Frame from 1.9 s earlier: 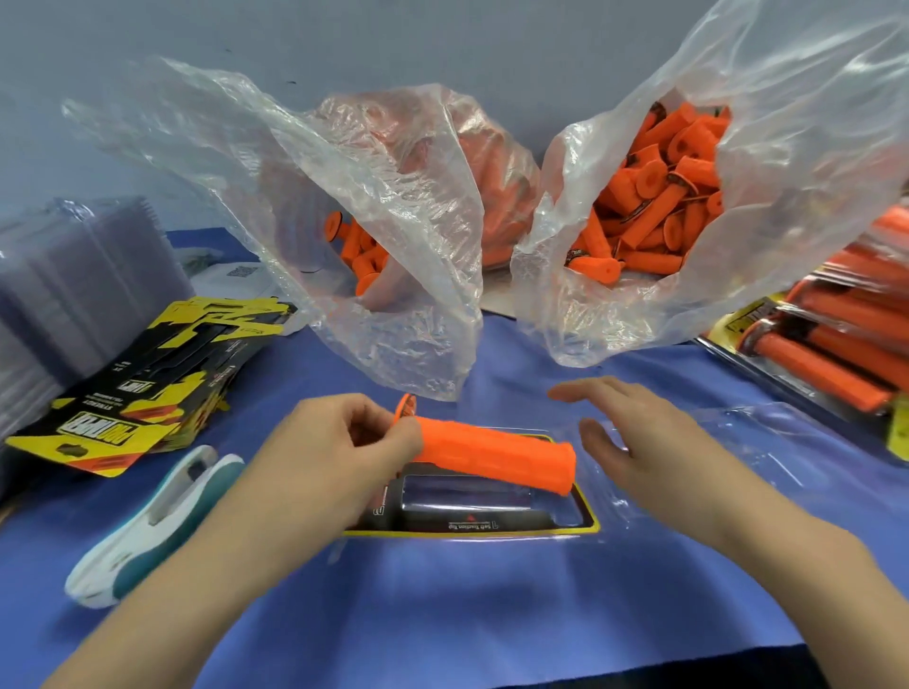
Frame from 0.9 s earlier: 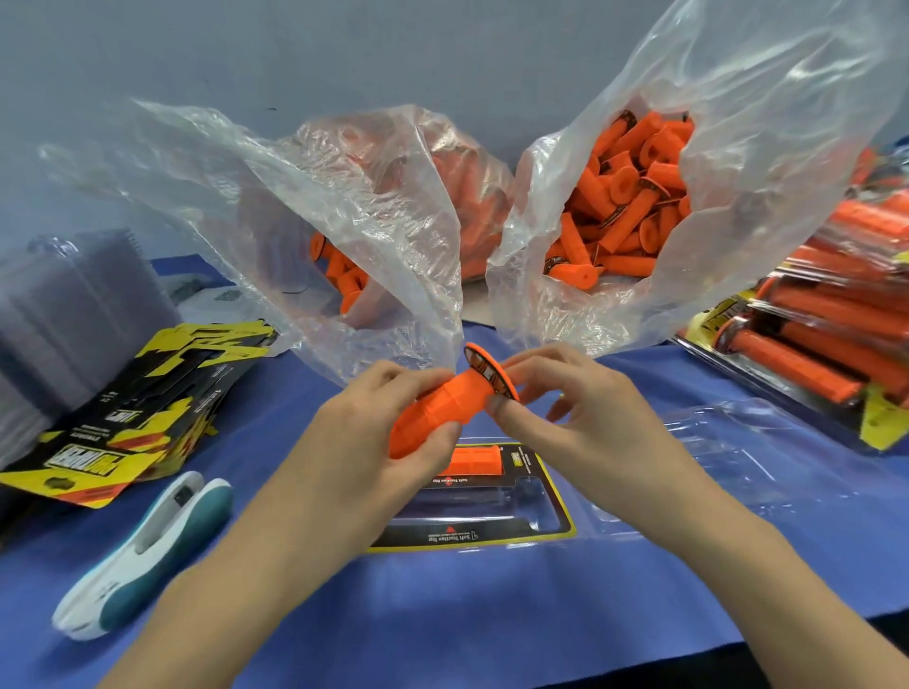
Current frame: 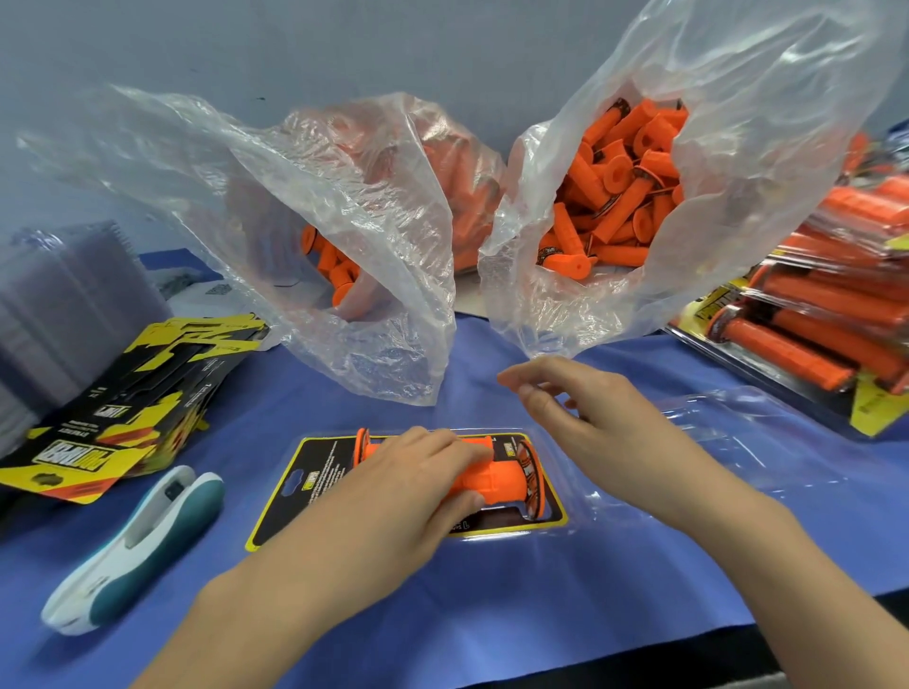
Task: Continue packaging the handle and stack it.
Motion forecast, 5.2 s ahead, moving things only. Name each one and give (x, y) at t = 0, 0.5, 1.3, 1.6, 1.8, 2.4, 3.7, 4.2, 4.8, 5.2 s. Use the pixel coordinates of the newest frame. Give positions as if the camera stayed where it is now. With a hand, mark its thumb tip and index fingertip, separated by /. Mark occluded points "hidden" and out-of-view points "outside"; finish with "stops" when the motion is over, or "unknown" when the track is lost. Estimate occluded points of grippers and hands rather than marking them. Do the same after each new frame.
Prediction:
orange handlebar grip: (480, 483) (480, 502) (451, 512) (421, 516) (416, 526) (403, 532) (468, 504) stops
orange handlebar grip: (398, 449) (422, 452) (421, 459) (418, 459) (416, 462) (416, 466) (430, 457) stops
clear clamshell package with black and yellow card: (412, 487) (418, 492) (401, 508) (391, 504) (390, 508) (393, 511) (417, 500) (412, 506) (415, 507) (418, 499)
left hand: (492, 489)/(505, 449) (492, 515)/(502, 477) (296, 472)/(266, 448) (345, 500)/(314, 496) (343, 511)/(292, 482) (326, 477)/(287, 499) (300, 467)/(305, 492) (308, 474)/(307, 496) (307, 471)/(307, 496) (313, 453)/(303, 492)
right hand: (523, 387)/(494, 382) (535, 456)/(499, 473) (508, 483)/(462, 485) (405, 522)/(383, 487) (399, 539)/(377, 499) (411, 550)/(395, 511) (639, 397)/(652, 367) (527, 460)/(500, 444) (534, 459)/(503, 436) (543, 433)/(506, 416)

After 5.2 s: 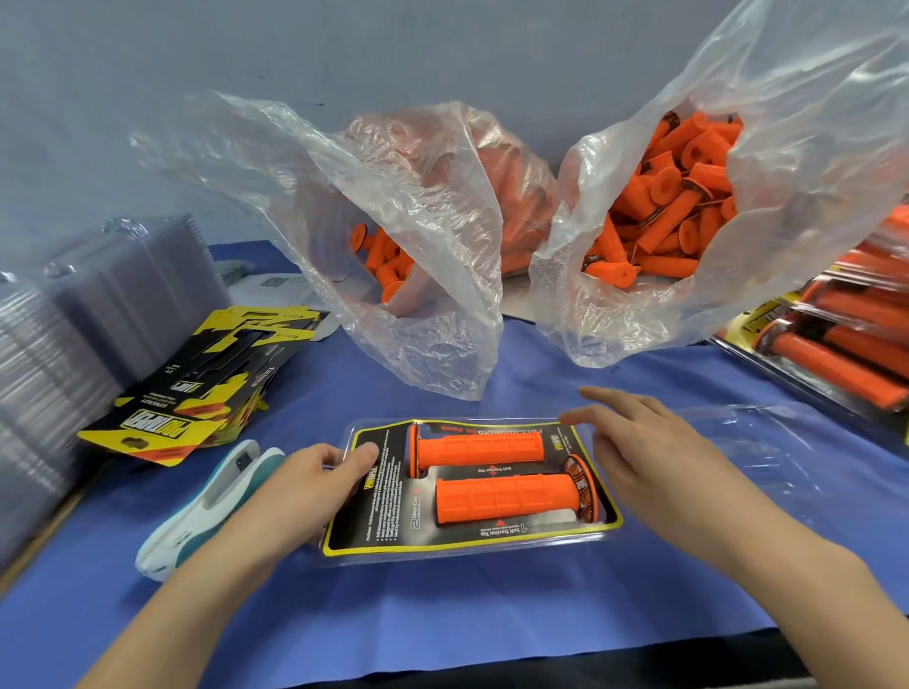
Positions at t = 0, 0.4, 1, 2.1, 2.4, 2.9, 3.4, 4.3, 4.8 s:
orange handlebar grip: (513, 496) (512, 494) (462, 492) (481, 514) (487, 508) (501, 509) (500, 513) (544, 514) (534, 512)
orange handlebar grip: (476, 449) (476, 448) (432, 449) (493, 454) (496, 455) (504, 456) (504, 457) (500, 459) (492, 454)
clear clamshell package with black and yellow card: (470, 484) (473, 485) (424, 483) (482, 491) (492, 492) (501, 492) (501, 492) (502, 498) (492, 494)
left hand: (370, 435)/(358, 472) (365, 433)/(361, 478) (293, 453)/(299, 489) (367, 455)/(394, 486) (352, 439)/(394, 471) (332, 427)/(353, 442) (355, 432)/(345, 418) (402, 468)/(385, 451) (370, 443)/(374, 448)
right hand: (595, 429)/(557, 412) (695, 395)/(696, 367) (813, 398)/(805, 400) (447, 557)/(430, 505) (487, 576)/(445, 526) (499, 563)/(459, 530) (497, 565)/(453, 532) (571, 428)/(572, 395) (564, 418)/(552, 399)

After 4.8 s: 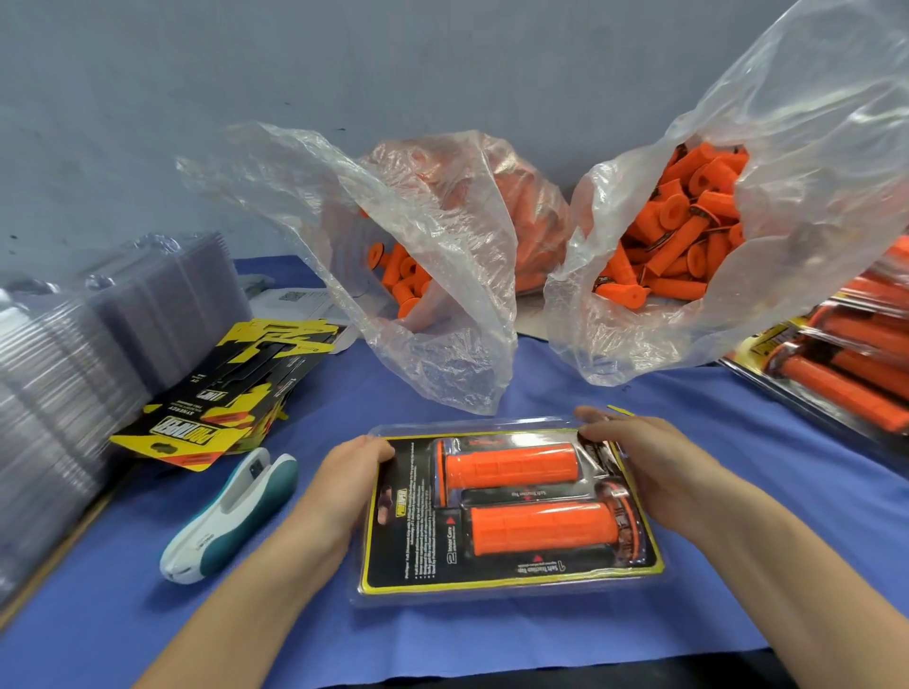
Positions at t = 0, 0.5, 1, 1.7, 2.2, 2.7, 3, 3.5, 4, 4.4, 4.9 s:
orange handlebar grip: (548, 526) (549, 526) (559, 497) (547, 489) (546, 485) (556, 483) (557, 482) (536, 481) (535, 470) (536, 476) (533, 479)
orange handlebar grip: (507, 467) (508, 466) (527, 446) (518, 442) (517, 439) (531, 440) (531, 439) (517, 435) stops
clear clamshell package with black and yellow card: (507, 507) (510, 507) (526, 478) (515, 467) (512, 467) (525, 464) (526, 464) (509, 460) stops
white and teal stapler: (229, 514) (229, 514) (229, 514) (229, 514) (229, 514) (229, 514) (229, 514) (281, 478) (280, 529) (376, 564) (398, 538)
left hand: (389, 454)/(393, 459) (410, 446)/(416, 454) (423, 500)/(429, 509) (407, 483)/(399, 472) (500, 513)/(501, 521) (435, 497)/(417, 506) (414, 503)/(398, 508) (337, 475)/(297, 429) (320, 474)/(323, 521) (406, 498)/(432, 558) (429, 474)/(448, 517)
right hand: (578, 434)/(566, 415) (562, 434)/(557, 418) (576, 424)/(571, 418) (578, 543)/(539, 533) (557, 534)/(533, 528) (595, 561)/(550, 524) (579, 539)/(554, 526) (546, 540)/(528, 535) (537, 513)/(529, 510) (536, 518)/(528, 517) (538, 527)/(526, 523)

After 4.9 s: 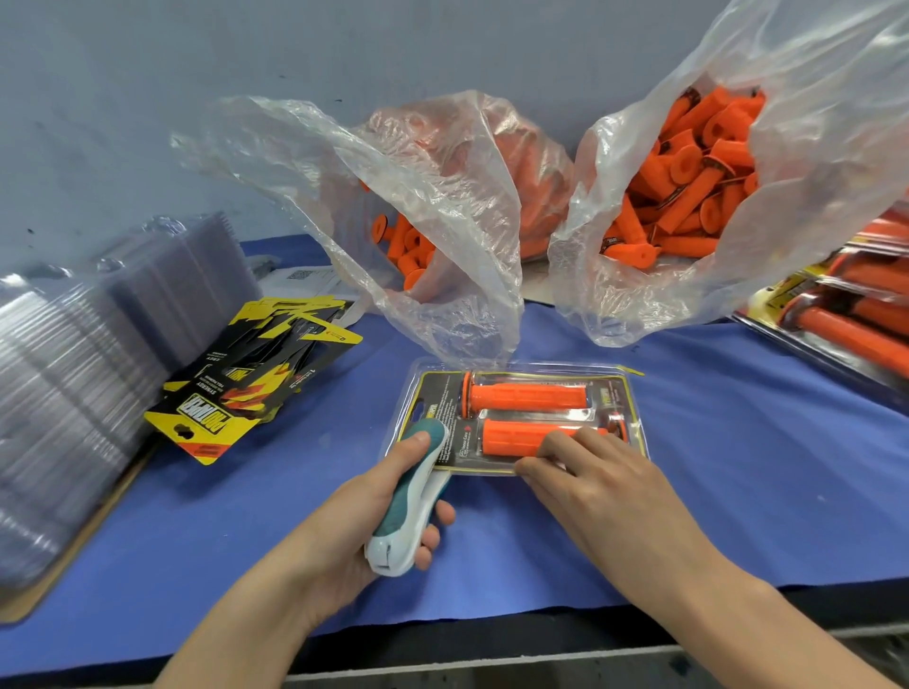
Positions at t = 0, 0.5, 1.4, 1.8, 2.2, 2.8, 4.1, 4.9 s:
orange handlebar grip: (540, 438) (535, 437) (563, 434) (566, 430) (523, 447) (536, 396) (493, 381) (482, 390)
orange handlebar grip: (525, 396) (524, 397) (520, 393) (519, 394) (464, 431) (494, 421) (494, 414) (487, 426)
clear clamshell package with black and yellow card: (518, 419) (518, 421) (520, 421) (522, 420) (473, 473) (532, 448) (520, 412) (513, 423)
white and teal stapler: (409, 497) (415, 502) (406, 506) (263, 459) (245, 468) stops
left hand: (435, 434)/(457, 476) (447, 443)/(457, 490) (438, 438)/(460, 489) (295, 461)/(239, 462) (356, 405)/(350, 390) (493, 506)/(491, 509) (443, 427)/(447, 433) (421, 433)/(433, 443)
right hand: (546, 484)/(533, 480) (539, 477)/(522, 459) (470, 458)/(444, 403) (473, 464)/(462, 466) (470, 528)/(461, 536) (634, 484)/(580, 468) (544, 489)/(519, 499) (459, 460)/(453, 464)

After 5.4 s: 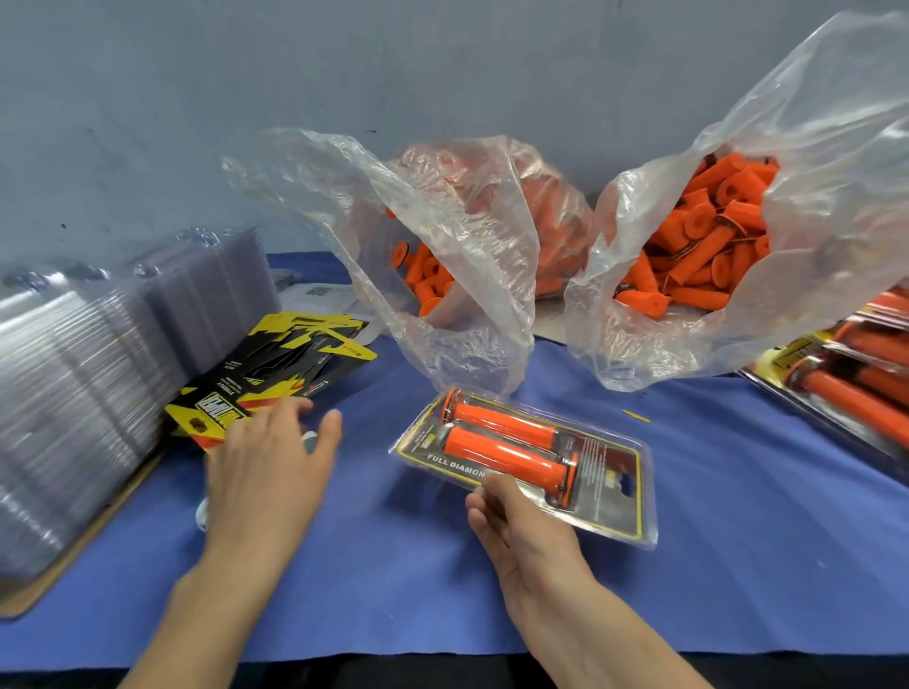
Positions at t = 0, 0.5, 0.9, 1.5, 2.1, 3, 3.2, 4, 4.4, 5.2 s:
orange handlebar grip: (501, 423) (502, 423) (501, 422) (498, 419) (499, 418) (505, 423) (507, 424) (502, 421) (495, 430) (496, 441)
orange handlebar grip: (507, 457) (511, 455) (511, 457) (505, 458) (503, 451) (515, 459) (518, 460) (520, 459) (521, 465) (536, 474)
white and teal stapler: (256, 476) (373, 520) (423, 528) (439, 522) (426, 520) (449, 530) (452, 542) (286, 483) (264, 486) (267, 482)
left hand: (332, 415)/(309, 423) (405, 489)/(387, 537) (451, 477)/(469, 543) (467, 467)/(486, 521) (450, 467)/(484, 503) (476, 474)/(486, 540) (479, 476)/(484, 544) (319, 453)/(288, 480) (343, 430)/(325, 416) (448, 489)/(461, 500)
right hand: (479, 482)/(480, 480) (483, 476)/(483, 477) (481, 481)/(479, 479) (476, 484)/(469, 492) (492, 465)/(470, 480) (464, 453)/(448, 496) (460, 453)/(439, 497) (475, 483)/(462, 486) (470, 484)/(464, 491) (490, 503)/(481, 501)

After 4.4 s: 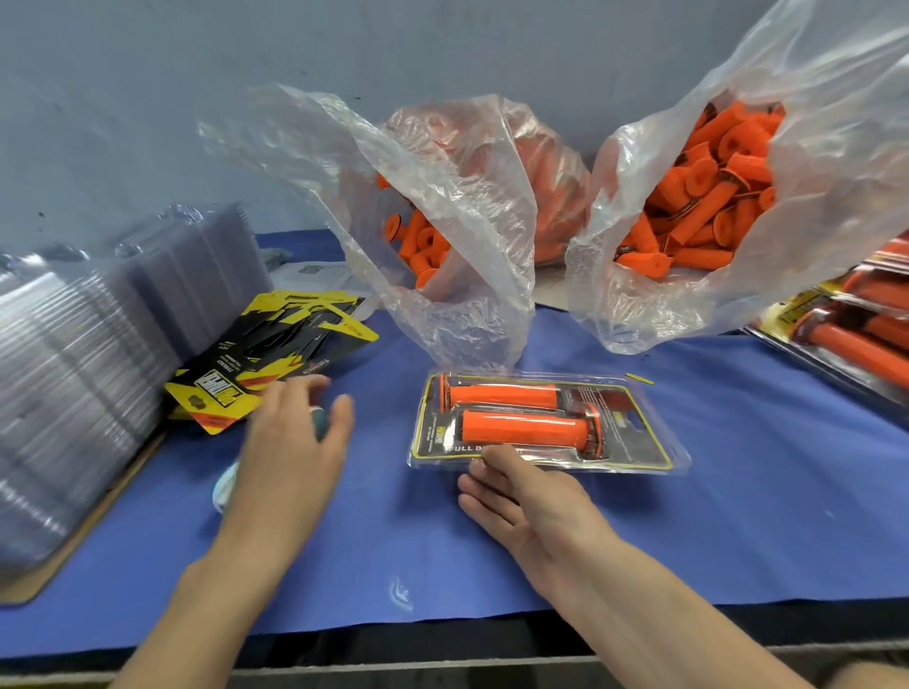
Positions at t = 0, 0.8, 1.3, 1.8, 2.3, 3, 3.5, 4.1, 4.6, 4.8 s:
orange handlebar grip: (500, 395) (502, 406) (485, 412) (485, 416) (525, 427) (543, 429) (500, 456) (528, 453) (710, 278) outside
orange handlebar grip: (528, 429) (543, 437) (536, 433) (540, 423) (585, 422) (600, 418) (521, 420) (495, 421) (651, 353) (862, 320)
clear clamshell package with black and yellow card: (543, 422) (552, 425) (531, 424) (527, 424) (562, 429) (580, 430) (489, 436) (476, 440) (639, 314) (832, 265)
left hand: (344, 403)/(324, 389) (455, 457)/(468, 467) (434, 451)/(442, 467) (434, 442)/(463, 464) (461, 454)/(461, 459) (523, 491)/(492, 487) (554, 520)/(532, 526) (514, 457)/(502, 461) (671, 192)/(604, 173) (768, 147)/(694, 158)
right hand: (477, 450)/(471, 458) (498, 468)/(489, 466) (482, 491)/(473, 464) (554, 424)/(596, 402) (548, 532)/(509, 499) (567, 542)/(544, 511) (575, 510)/(580, 511) (591, 481)/(597, 468) (837, 272)/(752, 294) outside

